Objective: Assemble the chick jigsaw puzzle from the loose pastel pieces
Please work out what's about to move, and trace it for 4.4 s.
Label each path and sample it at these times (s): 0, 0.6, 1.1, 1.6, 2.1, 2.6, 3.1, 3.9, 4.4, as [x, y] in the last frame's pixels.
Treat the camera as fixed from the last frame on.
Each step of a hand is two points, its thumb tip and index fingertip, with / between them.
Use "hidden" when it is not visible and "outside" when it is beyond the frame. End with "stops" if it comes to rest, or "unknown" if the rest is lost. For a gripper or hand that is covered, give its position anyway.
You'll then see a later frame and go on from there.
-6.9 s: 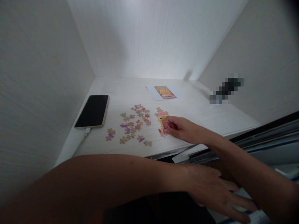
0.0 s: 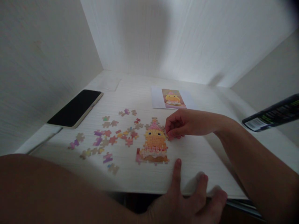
orange-pink jigsaw piece: [168, 137] [167, 143] [169, 149] [169, 148] [170, 149] [160, 139] [153, 131] [142, 134] [142, 135]
left hand: [210, 217]/[225, 207] [208, 217]/[222, 202] [209, 217]/[224, 202] [208, 215]/[223, 203] [209, 216]/[222, 201] [207, 214]/[222, 201] [207, 209]/[223, 199] stops
right hand: [168, 138]/[170, 138] [167, 143]/[171, 145] [168, 147]/[172, 149] [170, 149]/[172, 148] [174, 152]/[175, 149] [157, 138]/[158, 137] [151, 131]/[147, 124] [145, 132]/[142, 134] [146, 130]/[140, 131]

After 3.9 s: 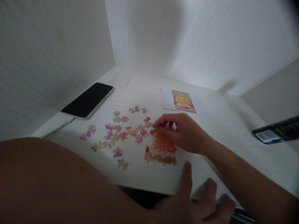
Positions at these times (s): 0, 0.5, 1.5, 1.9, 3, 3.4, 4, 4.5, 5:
dusky red jigsaw piece: [144, 133] [144, 133] [144, 133] [144, 133] [141, 140] [147, 137] [148, 141] [148, 141] [150, 146]
pink jigsaw piece: [139, 139] [139, 139] [139, 139] [139, 139] [135, 146] stops
left hand: [213, 218]/[230, 209] [212, 216]/[230, 209] [208, 210]/[230, 207] [209, 212]/[232, 209] [207, 212]/[231, 208] [205, 209]/[231, 207] [210, 215]/[232, 212] stops
right hand: [157, 131]/[153, 132] [157, 129]/[151, 129] [155, 138]/[149, 134] [155, 139]/[150, 140] [144, 143]/[136, 140] [149, 139]/[141, 138] [150, 144]/[144, 140] [149, 142]/[143, 141] [153, 148]/[148, 150]

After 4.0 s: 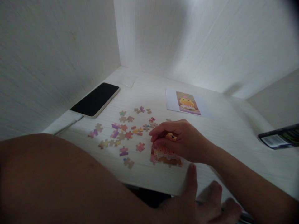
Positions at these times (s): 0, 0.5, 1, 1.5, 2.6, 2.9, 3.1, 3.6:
dusky red jigsaw piece: [153, 141] [153, 141] [155, 146] stops
right hand: [156, 144]/[150, 140] [155, 143]/[149, 141] [158, 148]/[154, 150] [157, 147]/[154, 149] [144, 131]/[138, 128] [140, 135]/[135, 130] [141, 136]/[136, 133] [146, 137]/[143, 141]

